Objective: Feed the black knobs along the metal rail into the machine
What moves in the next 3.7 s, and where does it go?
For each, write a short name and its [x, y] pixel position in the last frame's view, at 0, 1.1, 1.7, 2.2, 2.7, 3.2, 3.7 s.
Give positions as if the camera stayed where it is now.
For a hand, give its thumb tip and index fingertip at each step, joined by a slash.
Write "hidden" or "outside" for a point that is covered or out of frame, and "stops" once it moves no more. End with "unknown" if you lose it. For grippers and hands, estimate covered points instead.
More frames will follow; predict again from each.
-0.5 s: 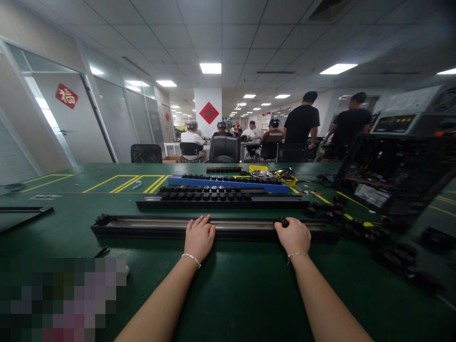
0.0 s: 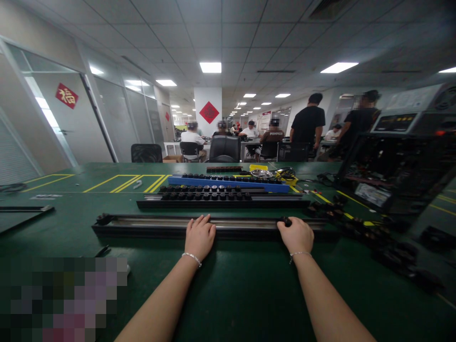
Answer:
black knob: [287, 222] [300, 223] [305, 222] [308, 223] [313, 224] [316, 225] [322, 225]
right hand: [283, 222]/[285, 224] [296, 223]/[298, 222] [301, 223]/[303, 222] [305, 223]/[307, 222] [309, 224]/[311, 221] [311, 225]/[316, 221] [315, 224]/[320, 221]

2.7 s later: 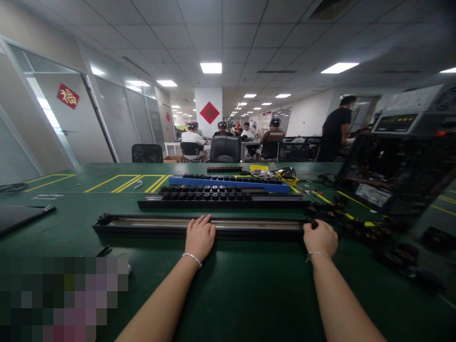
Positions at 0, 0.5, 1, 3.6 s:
black knob: [313, 224] [317, 225] [323, 226] hidden
left hand: [214, 226]/[216, 231] [214, 226]/[216, 232] [214, 226]/[215, 231] [198, 214]/[194, 205]
right hand: [310, 225]/[312, 221] [312, 225]/[317, 222] [316, 225]/[321, 222] [357, 236]/[374, 238]

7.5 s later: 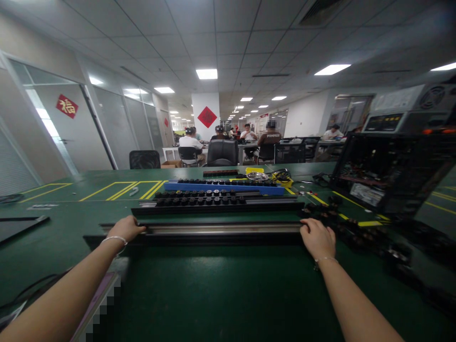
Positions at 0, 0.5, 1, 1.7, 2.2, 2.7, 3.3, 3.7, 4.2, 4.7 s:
black knob: [140, 225] [148, 224] [156, 226] [167, 225] [179, 225] [189, 225] [195, 227] [203, 227] [219, 227] [227, 228]
left hand: [145, 226]/[137, 227] [152, 227]/[143, 225] [161, 227]/[153, 226] [171, 227]/[163, 225] [184, 227]/[175, 224] [195, 226]/[185, 223] [201, 226]/[194, 225] [206, 230]/[202, 226] [212, 237]/[217, 229] [215, 241]/[223, 230]
right hand: [306, 227]/[301, 223] [305, 227]/[301, 223] [305, 227]/[300, 223] [305, 227]/[300, 223] [306, 227]/[301, 223] [305, 227]/[300, 223] [298, 225]/[294, 222] [262, 228]/[258, 224] [228, 233]/[229, 222] [230, 229]/[230, 222]

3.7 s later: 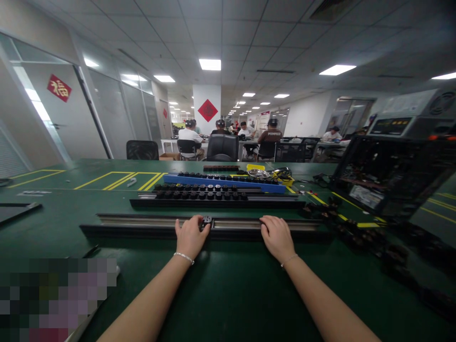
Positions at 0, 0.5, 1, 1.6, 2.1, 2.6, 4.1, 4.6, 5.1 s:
black knob: [207, 221] [224, 223] [232, 224] [240, 223] [251, 223] [273, 222] [352, 231] hidden hidden
left hand: [207, 225]/[203, 221] [214, 232]/[219, 224] [217, 236]/[225, 225] [216, 235]/[224, 228] [216, 236]/[223, 229] [213, 234]/[220, 230] [212, 235]/[215, 230] [213, 230]/[216, 227] [220, 226]/[220, 221]
right hand: [264, 225]/[260, 220] [231, 229]/[231, 218] [232, 225]/[232, 217] [239, 224]/[239, 219] [249, 224]/[251, 216] [270, 223]/[273, 216] [346, 232]/[351, 228] [310, 212]/[308, 205] [251, 205]/[251, 205]

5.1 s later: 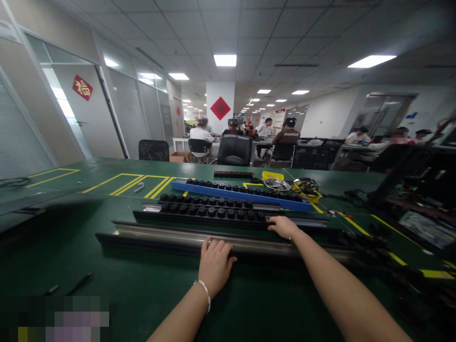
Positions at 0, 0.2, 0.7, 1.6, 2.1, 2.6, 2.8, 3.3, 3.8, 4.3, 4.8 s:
long black metal rail: [224, 246] [225, 244] [227, 232] [224, 228] stops
metal rail with a row of black knobs: [229, 218] [230, 213] [230, 207] [207, 280] [209, 278] [211, 292] stops
black knob: [261, 216] [261, 216] [263, 206] [253, 262] [253, 262] [254, 265] [253, 266] [250, 263] [268, 264] [281, 264] [292, 264]
left hand: [233, 258]/[233, 252] [234, 255]/[233, 249] [236, 240]/[235, 234] [235, 279]/[240, 256] [243, 278]/[250, 256] [245, 276]/[246, 260] [234, 275]/[233, 260] [226, 274]/[223, 258] [225, 271]/[214, 254] [213, 252]/[209, 252] [207, 252]/[211, 247]
right hand: [269, 228]/[269, 227] [269, 220]/[269, 221] [272, 218]/[273, 219] [267, 274]/[266, 275] [267, 273]/[266, 272] [261, 272]/[261, 258] [259, 271]/[258, 254] [246, 258]/[249, 247] [265, 257]/[265, 250] [277, 258]/[277, 252] [287, 259]/[288, 251]

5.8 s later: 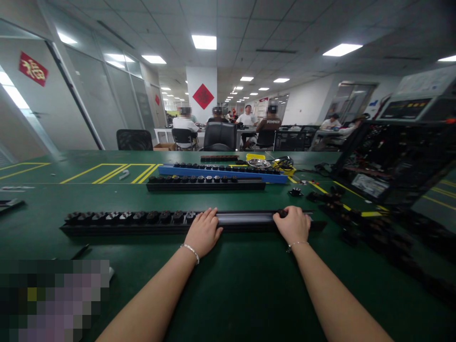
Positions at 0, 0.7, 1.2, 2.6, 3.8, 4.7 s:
black knob: [283, 214] [293, 213] [301, 213] [316, 214] [329, 216] hidden
right hand: [278, 213]/[284, 212] [288, 213]/[294, 212] [295, 213]/[302, 213] [307, 213]/[315, 212] [319, 213]/[327, 214] unknown

